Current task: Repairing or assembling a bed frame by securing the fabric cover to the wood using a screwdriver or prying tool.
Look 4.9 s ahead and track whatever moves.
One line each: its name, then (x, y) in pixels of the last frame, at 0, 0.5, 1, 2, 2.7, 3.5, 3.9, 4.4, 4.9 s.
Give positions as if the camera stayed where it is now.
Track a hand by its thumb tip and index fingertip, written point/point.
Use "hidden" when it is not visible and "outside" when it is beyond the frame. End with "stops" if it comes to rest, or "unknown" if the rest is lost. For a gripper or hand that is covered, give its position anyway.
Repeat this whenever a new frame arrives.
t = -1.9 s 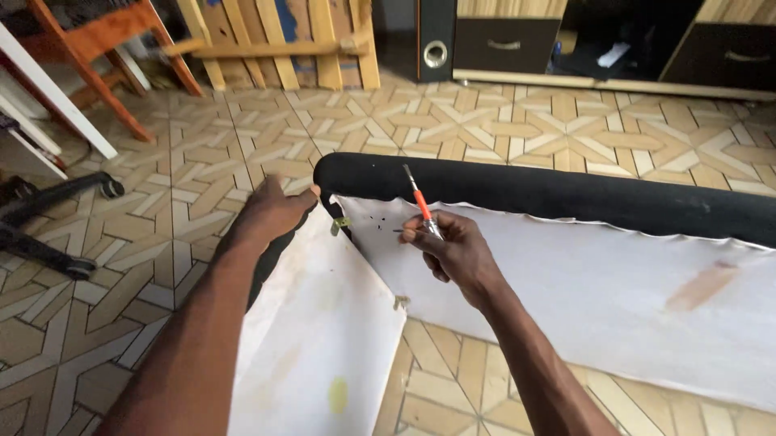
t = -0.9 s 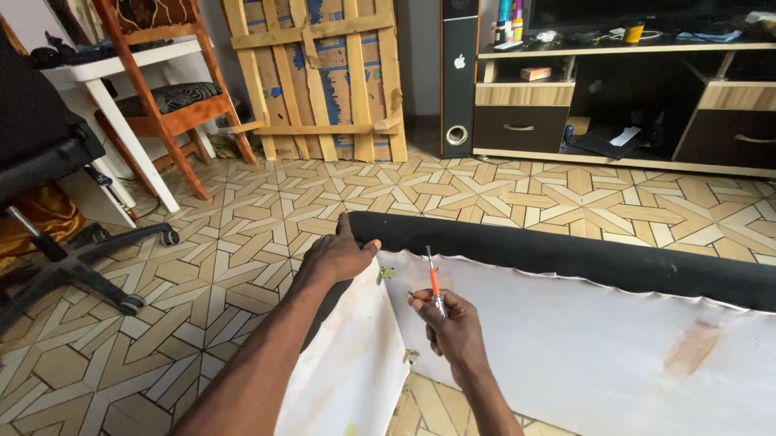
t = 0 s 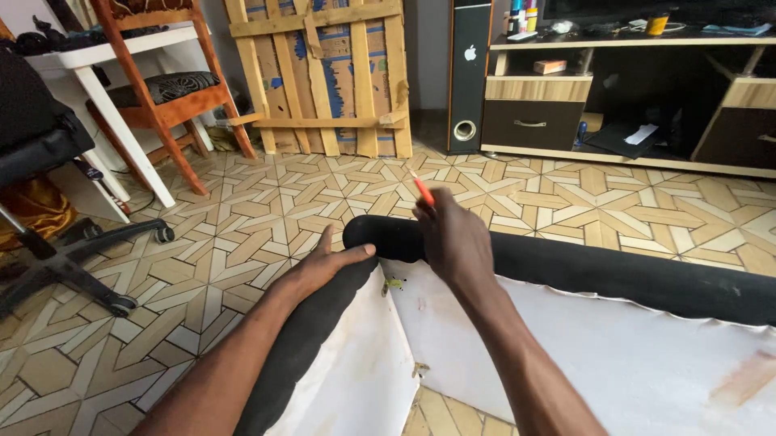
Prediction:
orange-handled screwdriver: (424, 191) (387, 197) (398, 189) (423, 187) (427, 196) (418, 199) (415, 203) (445, 263) (420, 288)
short black padded bed panel: (327, 357) (317, 364) (335, 360) (321, 363) (351, 361) (322, 353) (304, 382) (321, 359) (318, 357)
long black padded bed panel: (582, 329) (553, 327) (557, 319) (571, 316) (582, 319) (577, 327) (544, 328) (536, 320) (536, 320)
left hand: (365, 251)/(327, 230) (355, 267)/(316, 238) (377, 274)/(342, 250) (358, 281)/(328, 221) (376, 263)/(334, 231) (340, 238)/(344, 229) (371, 245)/(364, 219) (360, 228)/(356, 224) (361, 239)/(356, 260)
right hand: (417, 215)/(424, 211) (389, 212)/(402, 209) (397, 204)/(409, 200) (424, 209)/(437, 204) (428, 212)/(442, 207) (419, 213)/(433, 212) (419, 216)/(433, 216) (415, 271)/(415, 276) (391, 295)/(393, 292)

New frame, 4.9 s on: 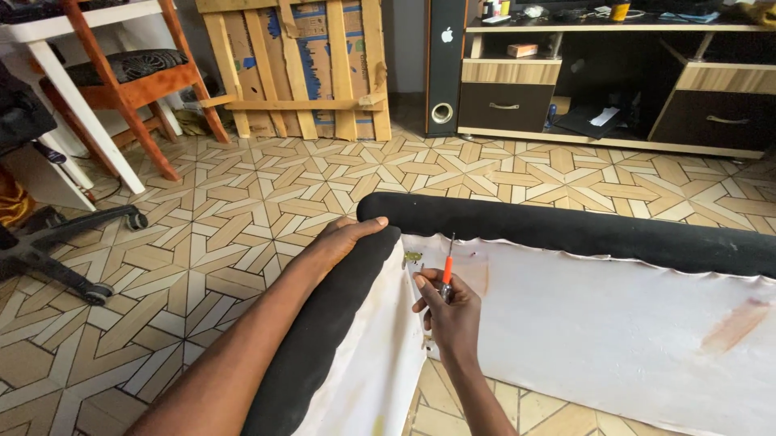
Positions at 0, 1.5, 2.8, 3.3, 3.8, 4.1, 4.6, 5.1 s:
orange-handled screwdriver: (447, 270) (432, 265) (427, 277) stops
left hand: (385, 221)/(378, 243) (379, 231)/(360, 249) (383, 229)/(372, 204) (377, 224)/(365, 204) (378, 230)/(362, 202) (389, 221)/(372, 206) (391, 214)/(378, 216) (396, 212)/(379, 215)
right hand: (418, 278)/(418, 275) (410, 275)/(412, 274) (404, 281)/(402, 279) (409, 281)/(406, 277) (403, 281)/(400, 276) (405, 285)/(401, 276) (402, 282)/(400, 279) (402, 278)/(400, 277)

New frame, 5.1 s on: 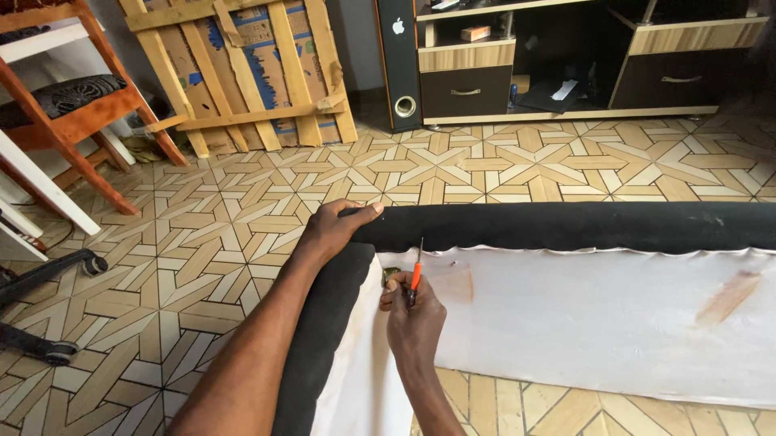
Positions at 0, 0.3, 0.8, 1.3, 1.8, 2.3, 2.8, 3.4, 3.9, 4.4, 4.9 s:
orange-handled screwdriver: (416, 276) (412, 274) (403, 271) (395, 266) (404, 271) (402, 274) (400, 268) (443, 387) (498, 425) (405, 284) (406, 264)
short black padded bed panel: (339, 351) (340, 351) (335, 337) (339, 337) (339, 336) (333, 336) (337, 334) (332, 348) (327, 383) (325, 363) (342, 335)
long black padded bed panel: (567, 291) (555, 287) (545, 275) (551, 276) (549, 272) (550, 267) (547, 265) (566, 280) (590, 296) (568, 278) (554, 263)
left hand: (377, 212)/(361, 217) (376, 210)/(360, 215) (363, 206)/(346, 213) (366, 203)/(350, 209) (368, 200)/(349, 205) (366, 200)/(348, 206) (368, 198)/(351, 205) (367, 198)/(353, 203) (372, 203)/(352, 208) (364, 200)/(338, 196) (387, 205)/(356, 199)
right hand: (391, 281)/(389, 281) (389, 276)/(388, 276) (375, 272)/(381, 266) (374, 270)/(377, 262) (376, 269)/(377, 262) (378, 265)/(379, 270) (382, 260)/(372, 275) (425, 381)/(431, 393) (488, 435)/(491, 424) (425, 296)/(421, 295) (421, 262)/(431, 278)

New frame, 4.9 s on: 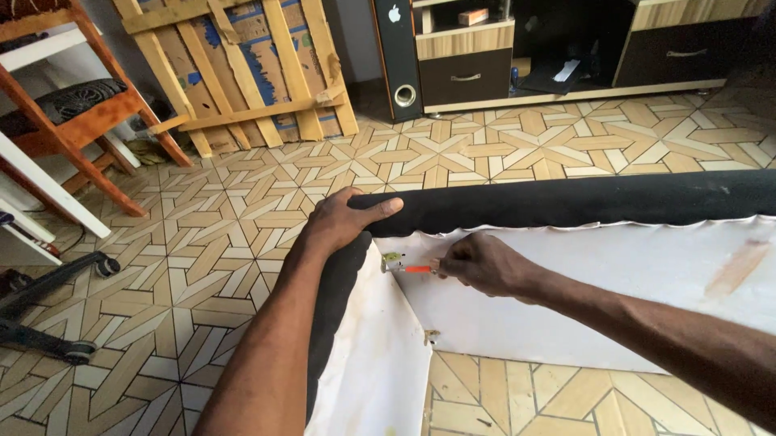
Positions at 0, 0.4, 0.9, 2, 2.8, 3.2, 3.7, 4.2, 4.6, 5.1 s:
orange-handled screwdriver: (418, 269) (411, 265) (413, 267) (410, 266) (411, 267) (410, 269) (409, 269) stops
short black padded bed panel: (358, 345) (353, 348) (353, 348) (352, 351) (351, 356) (345, 356) (344, 362) stops
long black padded bed panel: (570, 260) (557, 256) (557, 260) (552, 262) (550, 262) (552, 263) (548, 253) (552, 263) (548, 252) (551, 260)
right hand: (435, 267)/(445, 282) (431, 264)/(434, 273) (432, 271)/(436, 273) (434, 274)/(431, 271) (434, 276)/(432, 274) (432, 282)/(429, 266) (430, 276)/(436, 290) (427, 285)/(430, 278) (419, 272)/(427, 286) (412, 281)/(414, 281)

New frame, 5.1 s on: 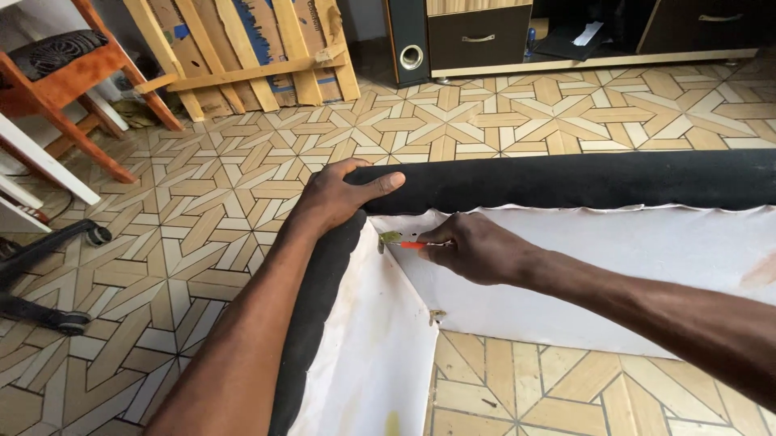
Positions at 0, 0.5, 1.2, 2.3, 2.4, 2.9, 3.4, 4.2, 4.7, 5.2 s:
orange-handled screwdriver: (412, 245) (406, 244) (406, 245) (404, 252) (406, 250) (405, 244) (411, 231) (406, 225) (442, 297) (454, 308)
short black padded bed panel: (348, 333) (342, 331) (343, 330) (341, 330) (344, 330) (348, 333) (348, 323) (342, 322) (336, 314) (294, 323)
left hand: (400, 185)/(366, 169) (392, 184)/(355, 170) (393, 181)/(360, 167) (392, 186)/(358, 172) (392, 185)/(359, 171) (396, 189)/(359, 172) (381, 206)/(349, 210) (358, 207)/(338, 208) (367, 182)/(310, 142) (444, 293)/(432, 289)
right hand: (420, 254)/(421, 253) (420, 260)/(415, 248) (412, 251)/(418, 267) (415, 261)/(406, 244) (414, 258)/(402, 251) (416, 251)/(404, 243) (420, 243)/(405, 230) (419, 240)/(424, 231) (451, 303)/(448, 318) (457, 306)/(452, 318)

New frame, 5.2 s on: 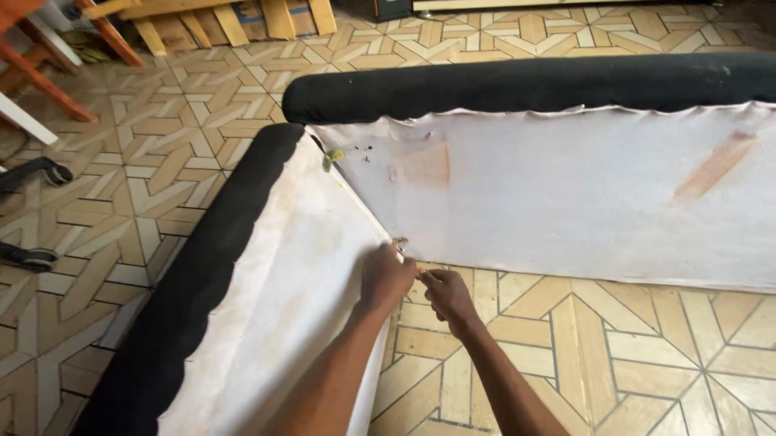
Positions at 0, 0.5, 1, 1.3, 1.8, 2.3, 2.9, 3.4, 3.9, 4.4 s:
short black padded bed panel: (249, 297) (242, 312) (243, 300) (238, 300) (243, 300) (243, 304) (244, 304) (254, 297) (249, 293) (244, 303)
left hand: (407, 259)/(396, 256) (401, 277)/(416, 279) (404, 262)/(415, 262) (403, 258)/(417, 260) (404, 256)/(417, 257) (416, 258)/(431, 262) (417, 261)/(432, 264) (413, 260)/(429, 265) (419, 257)/(437, 263) (410, 256)/(427, 269)
right hand: (422, 272)/(418, 284) (428, 273)/(422, 289) (428, 270)/(425, 282) (426, 267)/(425, 280) (425, 263)/(426, 279) (429, 269)/(426, 269) (445, 268)/(448, 284) (436, 267)/(438, 282) (438, 271)/(438, 272) (427, 269)/(424, 268)

